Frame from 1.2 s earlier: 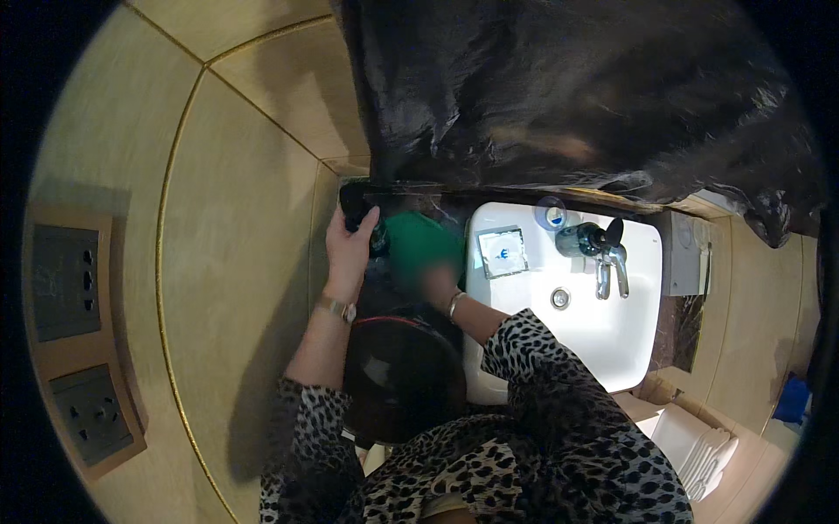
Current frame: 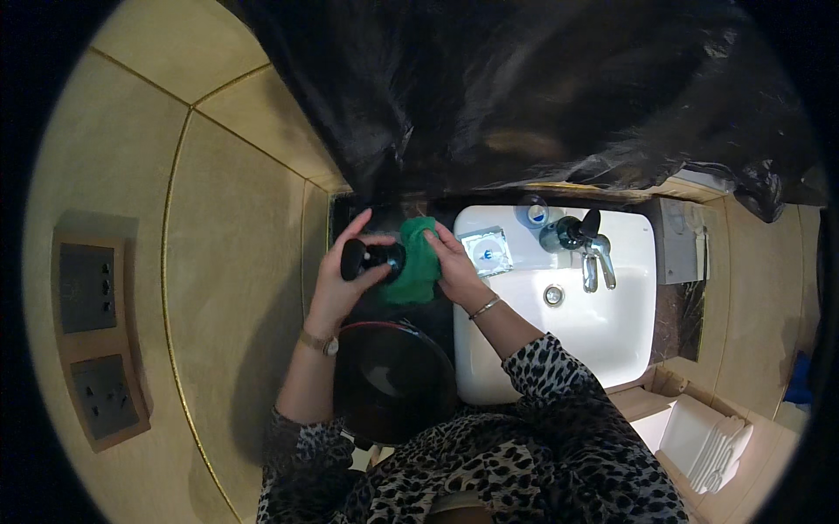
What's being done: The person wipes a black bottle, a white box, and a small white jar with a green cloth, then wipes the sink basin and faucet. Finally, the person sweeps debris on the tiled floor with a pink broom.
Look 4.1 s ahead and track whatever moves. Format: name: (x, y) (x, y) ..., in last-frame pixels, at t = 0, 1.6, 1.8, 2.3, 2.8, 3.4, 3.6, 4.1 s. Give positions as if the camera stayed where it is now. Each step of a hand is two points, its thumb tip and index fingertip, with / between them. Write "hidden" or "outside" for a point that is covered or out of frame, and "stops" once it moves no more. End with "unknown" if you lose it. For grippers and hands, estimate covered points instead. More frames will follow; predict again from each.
green cloth: (417, 262) (680, 398) (660, 399) (656, 393) (642, 392) (591, 376) (605, 386) (628, 337)
dark pump bottle: (378, 259) (648, 387) (636, 376) (630, 383) (612, 383) (576, 368) (564, 363) (580, 373)
left hand: (387, 270)/(371, 214) (638, 429)/(639, 328) (630, 409)/(634, 323) (622, 413)/(638, 307) (607, 411)/(616, 302) (582, 364)/(586, 303) (584, 378)/(575, 301) (595, 411)/(572, 325)
right hand: (426, 234)/(418, 220) (689, 352)/(687, 324) (663, 357)/(667, 330) (655, 355)/(666, 335) (644, 351)/(648, 331) (582, 383)/(595, 357) (603, 387)/(614, 374) (620, 352)/(625, 329)

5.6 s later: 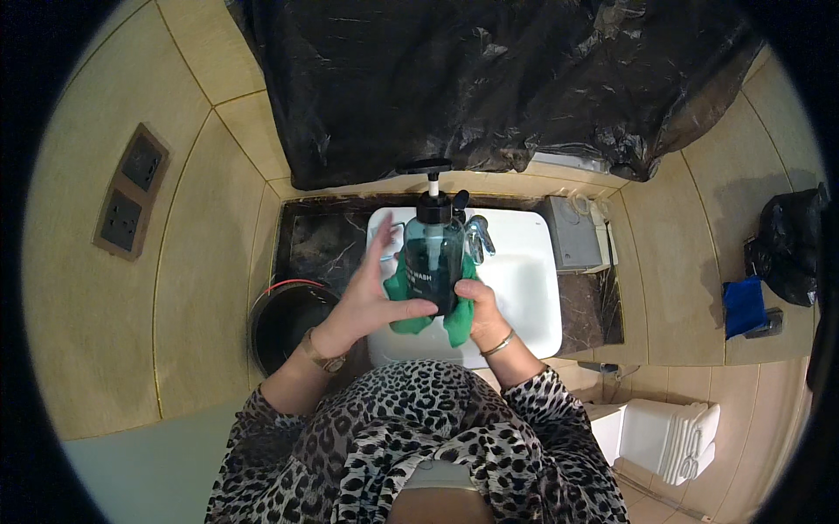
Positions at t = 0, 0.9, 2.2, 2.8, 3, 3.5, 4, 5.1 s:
green cloth: (459, 308) (396, 270) (401, 315) (397, 323) (397, 325) (417, 323) (492, 310) (520, 276)
dark pump bottle: (433, 259) (370, 257) (296, 218) (297, 221) (297, 218) stops
dark pump bottle: (459, 206) (459, 206) (459, 206) (459, 206) (459, 206) (459, 206) (451, 219) (508, 264)
left hand: (430, 303)/(396, 219) (374, 232)/(382, 236) (298, 206)/(291, 202) (294, 209)/(289, 207) (291, 204)/(285, 195) (446, 225)/(439, 200) (451, 222)/(447, 212) (496, 274)/(501, 243)
right hand: (456, 283)/(427, 243) (380, 286)/(398, 237) (397, 320)/(396, 297) (395, 334)/(389, 306) (397, 335)/(389, 309) (417, 334)/(409, 306) (481, 313)/(492, 290) (516, 284)/(538, 240)

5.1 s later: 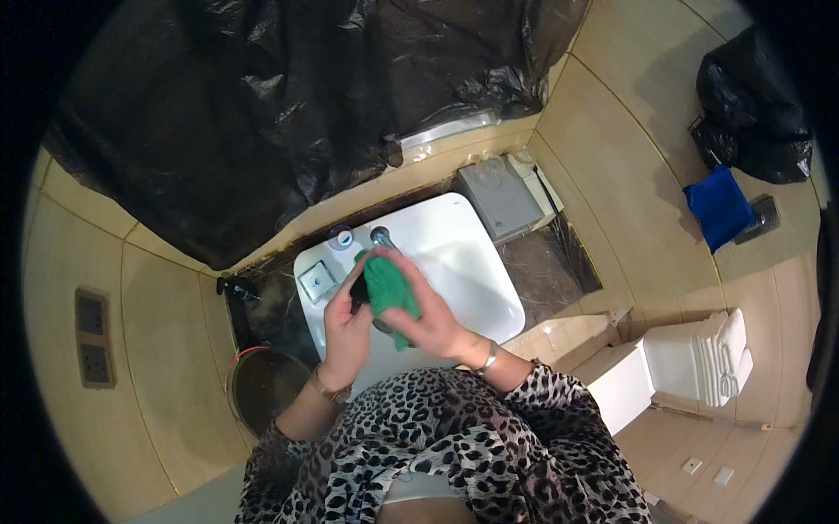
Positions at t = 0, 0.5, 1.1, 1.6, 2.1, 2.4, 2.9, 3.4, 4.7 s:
green cloth: (391, 293) (414, 306) (427, 282) (408, 292) (409, 302) (387, 294) (390, 301) (421, 312) (378, 313)
dark pump bottle: (362, 291) (394, 301) (403, 309) (394, 313) (377, 325) (366, 312) (364, 314) (402, 325) (372, 330)
left hand: (377, 296)/(372, 261) (400, 313)/(400, 278) (430, 340)/(376, 252) (426, 336)/(373, 265) (407, 351)/(354, 259) (396, 329)/(336, 263) (394, 332)/(340, 271) (419, 355)/(387, 288) (404, 352)/(362, 291)
right hand: (391, 303)/(397, 247) (381, 328)/(395, 278) (395, 303)/(405, 274) (395, 303)/(386, 271) (402, 304)/(376, 275) (366, 305)/(375, 284) (372, 317)/(377, 279) (414, 283)/(404, 269) (375, 326)/(386, 279)

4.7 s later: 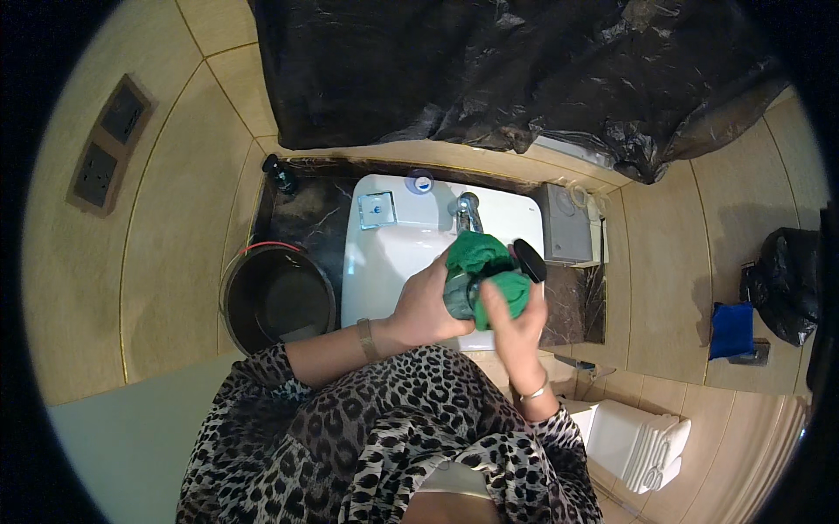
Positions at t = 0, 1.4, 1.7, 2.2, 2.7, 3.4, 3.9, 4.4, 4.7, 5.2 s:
green cloth: (493, 275) (485, 284) (458, 273) (508, 289) (464, 273) (434, 318) (475, 243) (477, 268) (483, 270) (452, 261)
dark pump bottle: (472, 288) (451, 238) (472, 234) (470, 271) (439, 229) (461, 264) (464, 222) (481, 252) (463, 277) (424, 212)
left hand: (481, 321)/(469, 245) (476, 280)/(453, 210) (476, 290)/(460, 220) (477, 324)/(467, 215) (469, 279)/(459, 201) (477, 299)/(490, 252) (467, 262)/(458, 224) (486, 308)/(470, 246) (480, 317)/(474, 258) (448, 227)/(440, 208)
right hand: (487, 286)/(514, 249) (461, 315)/(480, 281) (444, 308)/(451, 274) (513, 274)/(490, 236) (461, 286)/(455, 246) (485, 252)/(447, 244) (449, 287)/(463, 258) (475, 271)/(490, 238) (494, 250)/(486, 231) (445, 287)/(475, 236)

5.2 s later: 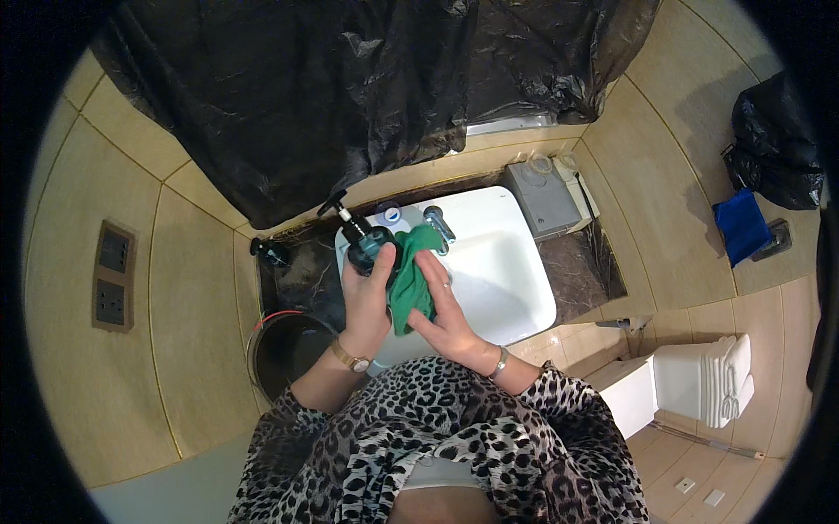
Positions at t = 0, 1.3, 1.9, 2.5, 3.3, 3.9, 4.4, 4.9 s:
green cloth: (412, 278) (394, 269) (417, 302) (378, 301) (388, 324) (389, 326) (391, 322) (422, 312)
dark pump bottle: (368, 246) (357, 264) (370, 280) (325, 278) (296, 251) stops
white square box with blue logo: (358, 251) (358, 251) (358, 251) (358, 251) (358, 251) (358, 251) (358, 251) (378, 259)
left hand: (391, 251)/(384, 237) (367, 244)/(370, 243) (368, 283)/(344, 246) (316, 268)/(320, 263) (293, 238)/(292, 239) (287, 236)/(285, 234) (353, 276)/(344, 247) (380, 284)/(373, 241)
right hand: (414, 303)/(424, 248) (400, 310)/(405, 263) (416, 270)/(391, 271) (378, 279)/(371, 279) (393, 315)/(391, 315) (392, 319)/(390, 318) (389, 318)/(391, 315) (420, 309)/(424, 300)

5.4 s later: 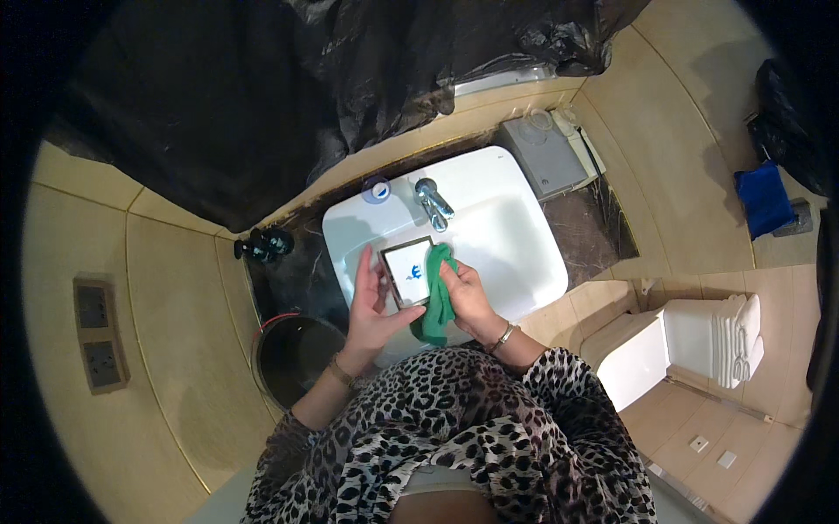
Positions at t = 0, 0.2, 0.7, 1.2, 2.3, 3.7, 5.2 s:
green cloth: (437, 296) (444, 278) (466, 242) (513, 249) (492, 254) (518, 260) (483, 253)
white square box with blue logo: (410, 272) (416, 273) (463, 254) hidden (515, 255) (504, 263) (492, 276)
left hand: (418, 306)/(384, 247) (415, 292)/(407, 250) (421, 241)/(455, 220) (448, 243)/(483, 232) (445, 241)/(492, 226) (484, 265)/(473, 243) (425, 236)/(475, 215)
right hand: (437, 264)/(425, 267) (440, 263)/(435, 268) (462, 265)/(460, 241) (478, 282)/(472, 253) (484, 298)/(480, 271) (503, 250)/(505, 224) (489, 290)/(478, 261)

